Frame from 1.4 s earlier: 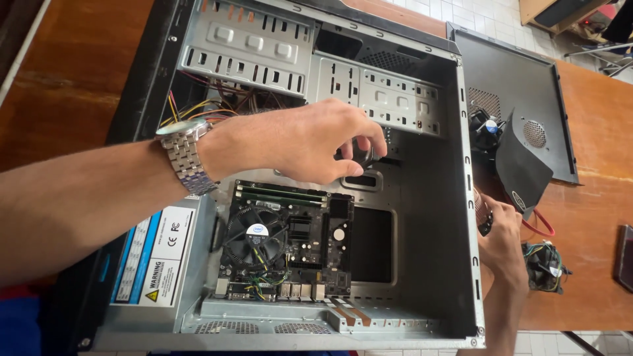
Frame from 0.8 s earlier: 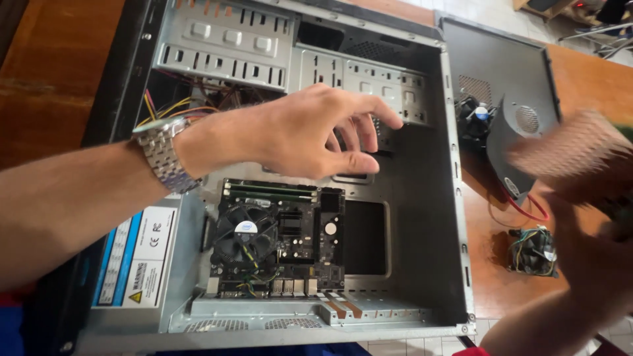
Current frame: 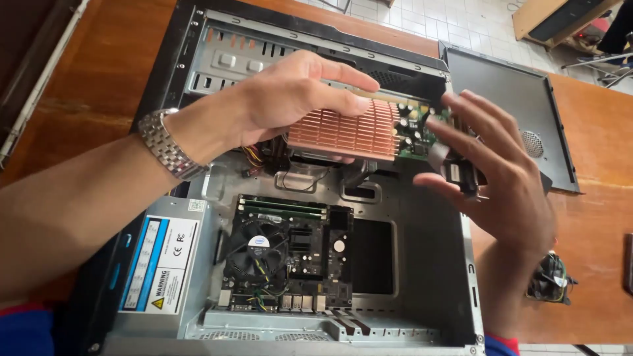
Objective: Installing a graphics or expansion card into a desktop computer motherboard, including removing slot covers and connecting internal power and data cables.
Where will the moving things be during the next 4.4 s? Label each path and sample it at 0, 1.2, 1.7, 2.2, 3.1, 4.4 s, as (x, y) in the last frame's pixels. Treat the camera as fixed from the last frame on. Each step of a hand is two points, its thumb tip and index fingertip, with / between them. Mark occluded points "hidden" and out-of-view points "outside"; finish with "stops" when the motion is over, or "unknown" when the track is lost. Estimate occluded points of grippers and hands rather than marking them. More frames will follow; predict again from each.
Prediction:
green graphics card with copper heatsink: (381, 133) (400, 131) (381, 164) (363, 216) (416, 216) (338, 247)
left hand: (368, 114)/(383, 94) (356, 96)/(365, 73) (352, 129)/(377, 103) (345, 178)/(375, 163) (294, 281)/(298, 285) (306, 192)/(340, 168)
right hand: (416, 184)/(434, 123) (437, 222)/(434, 187) (413, 258)/(426, 193) (359, 245)/(371, 178) (414, 245)/(414, 195) (326, 257)/(345, 189)

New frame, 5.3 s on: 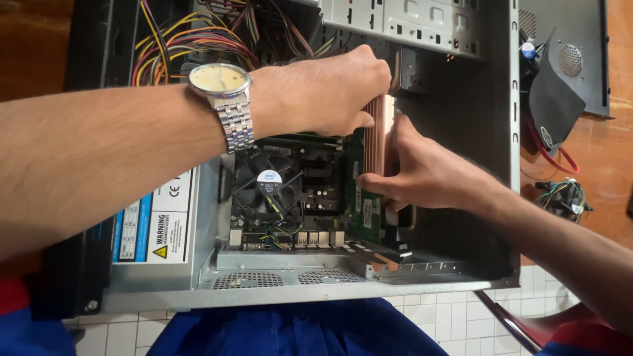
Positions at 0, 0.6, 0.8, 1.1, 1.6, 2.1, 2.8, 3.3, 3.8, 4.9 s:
green graphics card with copper heatsink: (376, 168) (370, 164) (368, 163) (366, 167) (359, 170) (358, 171) (359, 174) (355, 174) (354, 175) (355, 187)
left hand: (372, 125)/(363, 106) (366, 129)/(359, 105) (365, 128)/(360, 106) (348, 121)/(357, 110) (336, 125)/(350, 120) (333, 127)/(350, 122) (331, 123)/(351, 117) (335, 133)/(353, 122) (333, 136)/(351, 123) (370, 155)/(364, 120)
right hand: (358, 185)/(376, 140) (349, 179)/(370, 125) (350, 180)/(372, 131) (346, 185)/(371, 143) (339, 189)/(364, 143) (337, 189)/(356, 159) (338, 189)/(354, 159) (336, 189)/(354, 193) (336, 190)/(349, 188) (362, 192)/(359, 192)

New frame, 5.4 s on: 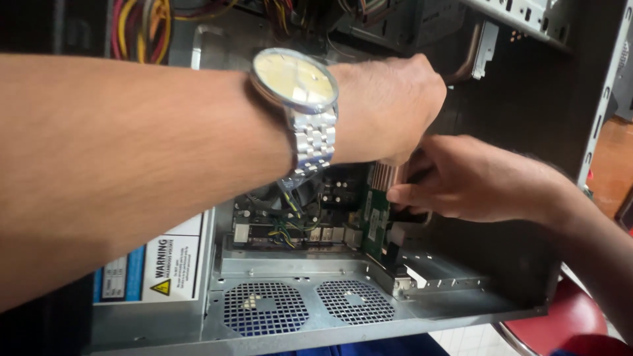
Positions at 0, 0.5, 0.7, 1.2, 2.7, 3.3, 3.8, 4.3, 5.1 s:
green graphics card with copper heatsink: (384, 193) (381, 206) (380, 207) (381, 193) (385, 187) (382, 186) (381, 185) (380, 192) (386, 184)
left hand: (387, 135)/(388, 133) (392, 168)/(412, 125) (394, 178)/(415, 115) (394, 182)/(415, 103) (391, 210)/(428, 89) (391, 207)/(433, 79) (390, 206)/(426, 91) (417, 195)/(414, 110) (475, 112)/(396, 140)
right hand: (392, 198)/(399, 193) (395, 271)/(417, 259) (394, 271)/(413, 254) (398, 288)/(400, 251) (456, 316)/(403, 285) (421, 336)/(388, 276) (420, 311)/(406, 283) (422, 315)/(406, 282) (433, 324)/(405, 276)

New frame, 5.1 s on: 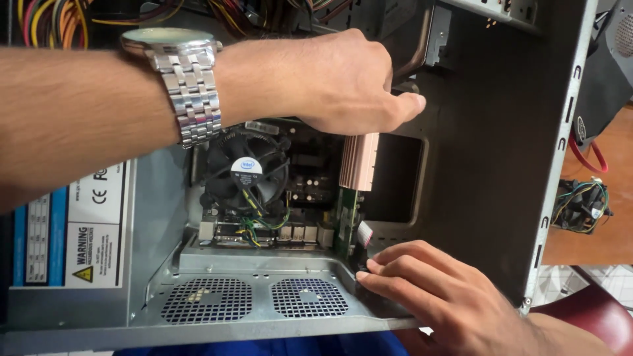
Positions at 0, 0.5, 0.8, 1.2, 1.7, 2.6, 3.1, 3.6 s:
green graphics card with copper heatsink: (356, 183) (355, 189) (366, 145) (364, 153) (365, 183) (359, 180) (374, 175) (374, 175)
left hand: (422, 100)/(343, 134) (377, 168)/(368, 128) (345, 231)/(332, 232) (319, 226)/(326, 223) (339, 109)/(333, 135) (330, 71)/(333, 97) (259, 47)/(248, 69) (319, 11)/(320, 32)
right hand: (380, 329)/(360, 277) (383, 310)/(360, 283) (382, 311)/(365, 280) (381, 311)/(367, 283) (385, 311)/(368, 283) (373, 314)/(362, 285) (422, 343)/(400, 270) unknown

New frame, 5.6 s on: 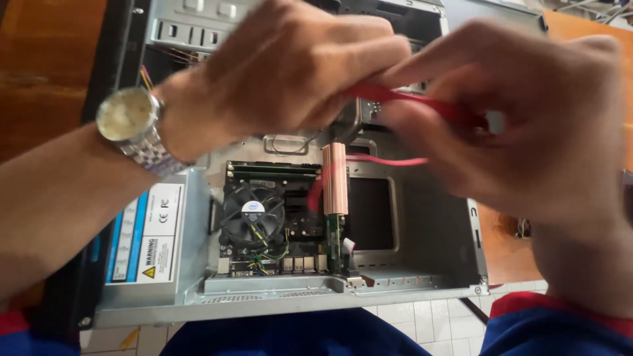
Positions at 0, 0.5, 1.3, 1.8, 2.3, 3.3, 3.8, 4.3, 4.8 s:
red SATA data cable: (415, 129) (546, 29) (374, 231) (307, 235) (264, 183) (366, 169) (346, 131) (325, 122) (385, 166)
left hand: (389, 54)/(371, 82) outside/(291, 27) (383, 116)/(374, 122) (407, 180)/(400, 127) (430, 131)/(422, 146) outside/(348, 51) (388, 74)/(352, 102) (386, 33)/(423, 31) (365, 28)/(375, 78)

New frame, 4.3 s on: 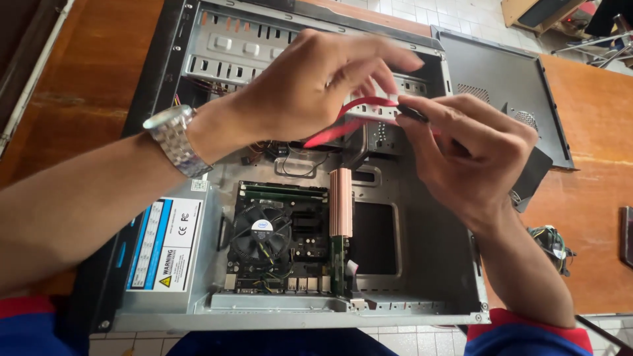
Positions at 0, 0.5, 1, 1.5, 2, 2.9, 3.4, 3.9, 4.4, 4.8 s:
red SATA data cable: (331, 133) (380, 175) (357, 232) (338, 245) (331, 246) (308, 236) (302, 237) (291, 232) (293, 222) (291, 216)
left hand: (384, 65)/(415, 65) (368, 60)/(376, 102) (344, 74)/(360, 74) (393, 144)/(360, 154) (391, 127)/(369, 143) (375, 145)/(348, 151) (373, 137)/(359, 138) (367, 124)/(348, 127) (368, 138)/(350, 135) (360, 146)/(348, 143)
right hand: (398, 114)/(408, 93) (584, 71)/(548, 90) (470, 161)/(455, 147) (408, 183)/(426, 198) (384, 189)/(401, 190) (378, 188)/(395, 193) (373, 187)/(380, 197) (358, 184)/(364, 196) (357, 184)/(359, 192) (356, 183)/(356, 193)

